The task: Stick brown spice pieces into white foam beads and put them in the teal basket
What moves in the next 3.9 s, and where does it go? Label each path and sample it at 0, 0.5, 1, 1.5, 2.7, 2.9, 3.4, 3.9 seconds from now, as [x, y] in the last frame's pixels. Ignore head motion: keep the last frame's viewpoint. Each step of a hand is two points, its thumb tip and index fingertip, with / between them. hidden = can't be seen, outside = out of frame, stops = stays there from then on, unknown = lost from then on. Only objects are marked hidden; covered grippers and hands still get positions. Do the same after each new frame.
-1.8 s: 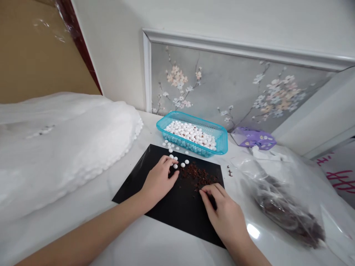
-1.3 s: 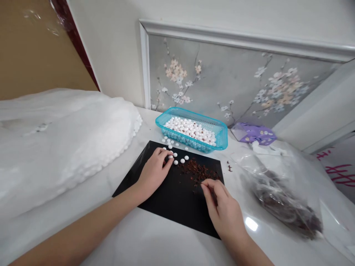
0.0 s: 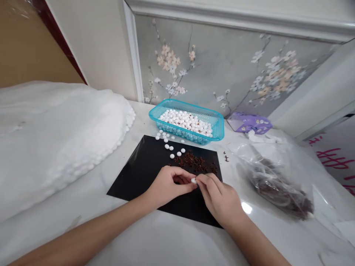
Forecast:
white foam bead: [172, 156] [172, 156] [172, 156] [172, 156] [172, 156] [171, 156] [174, 151] [201, 186]
left hand: [198, 186]/[197, 181] [197, 190]/[196, 187] [196, 192]/[196, 189] [196, 191]/[196, 186] [171, 158]/[172, 154] [171, 158]/[171, 157] [176, 153]/[173, 146] [204, 191]/[204, 185]
right hand: [201, 181]/[197, 181] [202, 192]/[194, 185] [198, 189]/[195, 185] [198, 188]/[194, 185] [194, 184]/[191, 176] [194, 181]/[192, 174] [198, 181]/[194, 185] [210, 178]/[209, 179]

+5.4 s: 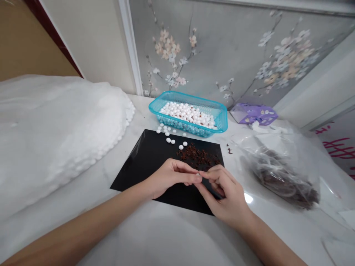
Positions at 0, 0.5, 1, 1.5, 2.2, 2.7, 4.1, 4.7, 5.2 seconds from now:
white foam bead: [173, 142] [173, 142] [173, 142] [173, 142] [173, 142] [173, 142] [167, 141] [194, 165] [196, 171]
brown spice piece: hidden hidden hidden hidden hidden hidden [196, 170] [201, 176] [198, 180]
left hand: [201, 179]/[201, 177] [202, 184]/[203, 178] [201, 173]/[202, 177] [203, 183]/[201, 180] [203, 184]/[204, 182] [203, 185]/[203, 181] [167, 146]/[169, 146] [198, 172]/[195, 163] [197, 169]/[200, 166]
right hand: [201, 183]/[202, 179] [199, 185]/[204, 187] [198, 180]/[204, 170] [200, 182]/[204, 179] [200, 183]/[204, 183] [202, 182]/[204, 180] [203, 176]/[198, 174] [207, 180]/[211, 179] [205, 186]/[212, 195]

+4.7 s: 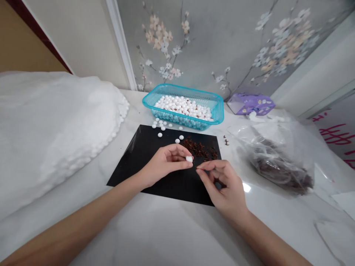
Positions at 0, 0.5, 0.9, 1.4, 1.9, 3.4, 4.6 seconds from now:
white foam bead: [189, 159] [191, 164] [191, 166] [192, 167] [192, 169] [169, 140] [169, 140]
left hand: [192, 165]/[190, 157] [192, 162]/[195, 159] [192, 165]/[194, 162] [192, 166]/[194, 162] [194, 169]/[196, 164] [158, 138]/[161, 132] [202, 171]/[197, 171]
right hand: [202, 173]/[206, 171] [201, 178]/[207, 187] [199, 178]/[207, 188] [200, 178]/[207, 189] [199, 177]/[208, 188] [207, 171]/[207, 172] [209, 172]/[206, 171]

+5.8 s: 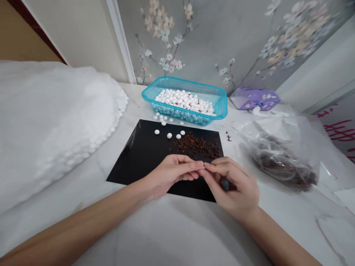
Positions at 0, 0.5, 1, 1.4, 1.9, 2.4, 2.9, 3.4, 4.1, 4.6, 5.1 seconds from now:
white foam bead: [202, 166] [203, 164] [203, 165] [193, 150] [165, 136] [164, 139] stops
white foam bead: [157, 132] [157, 132] [157, 132] [157, 132] [159, 131] [160, 131] [159, 130] [196, 156] [198, 161] [199, 163] [198, 160]
left hand: [205, 164]/[201, 170] [201, 162]/[203, 168] [202, 164]/[202, 164] [193, 152]/[193, 150] [167, 138]/[168, 135] [156, 133]/[158, 127] [161, 130]/[160, 128] [198, 157]/[199, 153] [199, 163]/[200, 160] [198, 165]/[201, 162] [198, 159]/[200, 159]
right hand: [207, 172]/[206, 173] [206, 172]/[207, 169] [207, 172]/[207, 174] [205, 169]/[206, 166] [203, 165]/[195, 157] [202, 166]/[201, 166] [203, 165]/[202, 165] [206, 170]/[203, 169] [205, 169]/[203, 169] [205, 170]/[202, 160] [204, 169]/[201, 159]

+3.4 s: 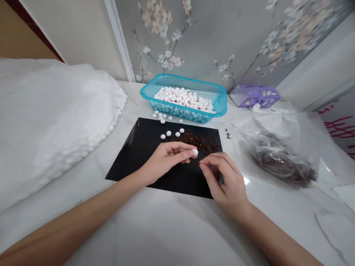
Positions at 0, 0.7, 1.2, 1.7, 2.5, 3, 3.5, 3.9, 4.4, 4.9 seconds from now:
white foam bead: [195, 153] [197, 158] [198, 161] [197, 158] hidden hidden hidden hidden hidden hidden
white foam bead: [177, 134] [177, 134] [177, 134] [177, 134] [177, 134] [180, 135] [178, 139] [177, 141] [191, 153] [190, 151]
left hand: [196, 154]/[198, 151] [198, 160]/[199, 158] [197, 163]/[200, 160] [197, 157]/[199, 156] [173, 138]/[176, 125] [173, 141]/[178, 139] [178, 145]/[179, 141] [178, 143]/[182, 139] [193, 156]/[193, 152] [193, 152]/[194, 150]
right hand: [205, 167]/[202, 166] [204, 166]/[202, 167] [204, 167]/[201, 158] [202, 166]/[199, 156] [200, 164]/[197, 157] [206, 169]/[198, 163] [204, 164]/[200, 165] [204, 164]/[200, 163] [203, 162]/[200, 159] [204, 159]/[202, 160]

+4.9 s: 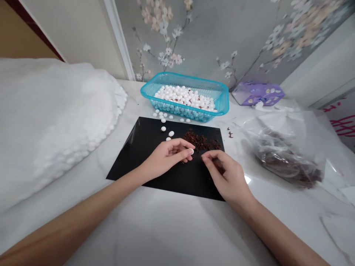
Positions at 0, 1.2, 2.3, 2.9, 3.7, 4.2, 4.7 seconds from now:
white foam bead: [191, 151] [196, 161] [195, 164] [194, 167] [176, 142] stops
white foam bead: hidden hidden hidden hidden hidden [161, 125] [173, 129]
left hand: [194, 152]/[195, 150] [196, 166]/[199, 161] [196, 160]/[197, 167] [197, 164]/[196, 176] [170, 133]/[172, 125] [161, 127]/[165, 119] [174, 134]/[172, 127]
right hand: [205, 159]/[203, 160] [202, 167]/[201, 167] [202, 169]/[200, 159] [199, 172]/[200, 178] [211, 157]/[209, 157] [210, 158]/[209, 159] [214, 156]/[212, 158]

